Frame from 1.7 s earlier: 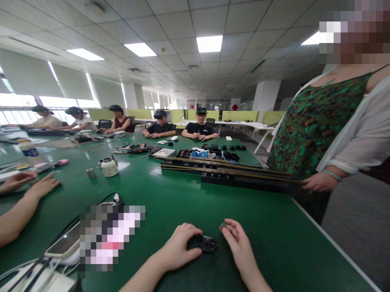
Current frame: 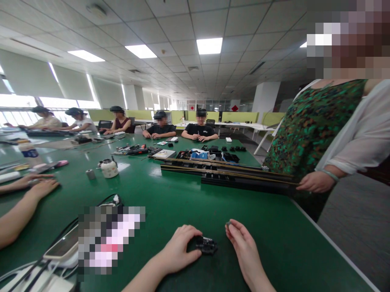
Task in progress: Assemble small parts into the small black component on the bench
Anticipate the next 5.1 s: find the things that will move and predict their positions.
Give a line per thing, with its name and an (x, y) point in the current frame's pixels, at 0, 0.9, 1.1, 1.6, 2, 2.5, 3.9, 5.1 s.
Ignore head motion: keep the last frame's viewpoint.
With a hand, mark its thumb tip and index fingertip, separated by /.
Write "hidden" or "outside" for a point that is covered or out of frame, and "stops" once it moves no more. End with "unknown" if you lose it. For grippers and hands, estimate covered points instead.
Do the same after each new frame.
small gray wheel-like part: (229, 224) (219, 229) (214, 238) (206, 244) (205, 246) (207, 241) (207, 237) (205, 245)
left hand: (198, 254)/(204, 238) (199, 256)/(205, 239) (201, 257)/(205, 239) (202, 257)/(206, 241) (200, 258)/(205, 241) (199, 252)/(204, 235) (196, 245)/(203, 229) (203, 262)/(204, 240)
right hand: (231, 224)/(230, 221) (220, 234)/(219, 228) (215, 242)/(214, 234) (210, 255)/(206, 249) (211, 262)/(206, 254) (215, 255)/(210, 240) (216, 249)/(210, 239) (209, 261)/(205, 252)

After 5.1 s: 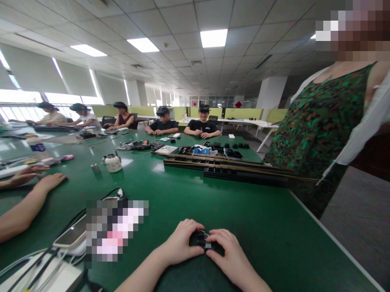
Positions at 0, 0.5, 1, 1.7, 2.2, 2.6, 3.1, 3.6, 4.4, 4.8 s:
small gray wheel-like part: (206, 237) (209, 236) (216, 234) (223, 224) (225, 221) (227, 220) (231, 218) (231, 217) (224, 221) (216, 227)
right hand: (209, 252)/(205, 243) (211, 250)/(208, 243) (218, 239)/(216, 232) (224, 226)/(224, 223) (227, 222)/(227, 219) (231, 220)/(229, 217) (234, 219)/(233, 217) (233, 219)/(232, 215) (227, 223)/(226, 218) (217, 231)/(216, 223)

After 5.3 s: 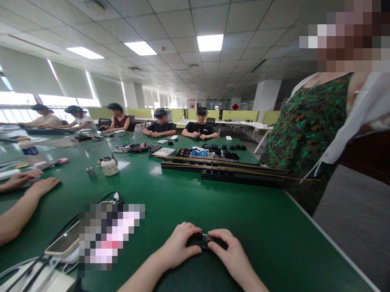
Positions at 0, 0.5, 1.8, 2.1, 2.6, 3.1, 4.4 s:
left hand: (200, 252)/(203, 234) (201, 253)/(203, 235) (198, 245)/(202, 230) (195, 242)/(201, 228) (194, 240)/(201, 228) (196, 241)/(203, 229) (195, 243)/(201, 226)

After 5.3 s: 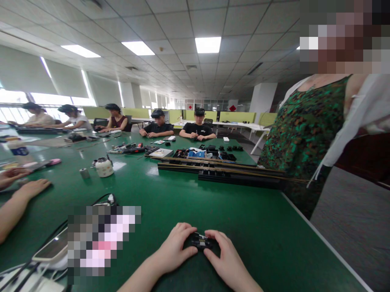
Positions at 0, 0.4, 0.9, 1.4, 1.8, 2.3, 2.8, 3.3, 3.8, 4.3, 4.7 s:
small gray wheel-like part: (202, 238) (202, 239) (201, 240) (202, 240) (202, 242) (203, 240) (208, 238) (217, 229) (221, 226) (225, 223) (226, 220)
left hand: (195, 250)/(199, 232) (197, 254)/(200, 232) (197, 252)/(199, 235) (195, 253)/(200, 237) (199, 259)/(201, 236) (197, 254)/(200, 237) (196, 255)/(200, 236) (198, 255)/(201, 238) (197, 254)/(201, 237) stops
right hand: (208, 250)/(204, 234) (206, 252)/(202, 241) (206, 252)/(202, 239) (207, 253)/(202, 240) (206, 256)/(202, 248) (206, 252)/(203, 246) (210, 243)/(208, 237) (217, 233)/(216, 224) (223, 226)/(222, 221) (229, 222)/(226, 218) (229, 221)/(227, 217)

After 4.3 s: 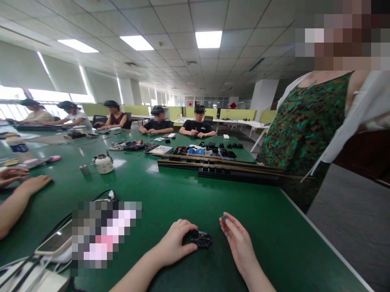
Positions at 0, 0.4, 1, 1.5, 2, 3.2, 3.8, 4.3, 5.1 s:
small gray wheel-like part: (224, 218) (225, 216) (225, 216) (218, 219) (206, 232) (202, 234) stops
left hand: (195, 249)/(199, 232) (195, 246)/(198, 231) (195, 247)/(198, 230) (197, 249)/(200, 231) (196, 249)/(199, 231) (197, 248)/(199, 231) (194, 243)/(198, 227) (195, 241)/(199, 228) (196, 240)/(200, 228)
right hand: (228, 218)/(224, 214) (228, 217)/(226, 213) (226, 218)/(226, 214) (220, 222)/(219, 216) (208, 236)/(206, 229) (207, 250)/(203, 232) (206, 248)/(202, 230) stops

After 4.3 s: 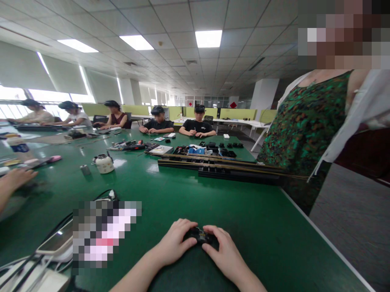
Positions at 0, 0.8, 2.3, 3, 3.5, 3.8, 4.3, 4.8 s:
small gray wheel-like part: (202, 232) (203, 232) (201, 235) (211, 227) (219, 220) (221, 218) stops
right hand: (206, 245)/(203, 230) (207, 244)/(204, 230) (205, 247)/(202, 243) (211, 230)/(212, 226) (221, 221)/(218, 216) (224, 219)/(221, 215) stops

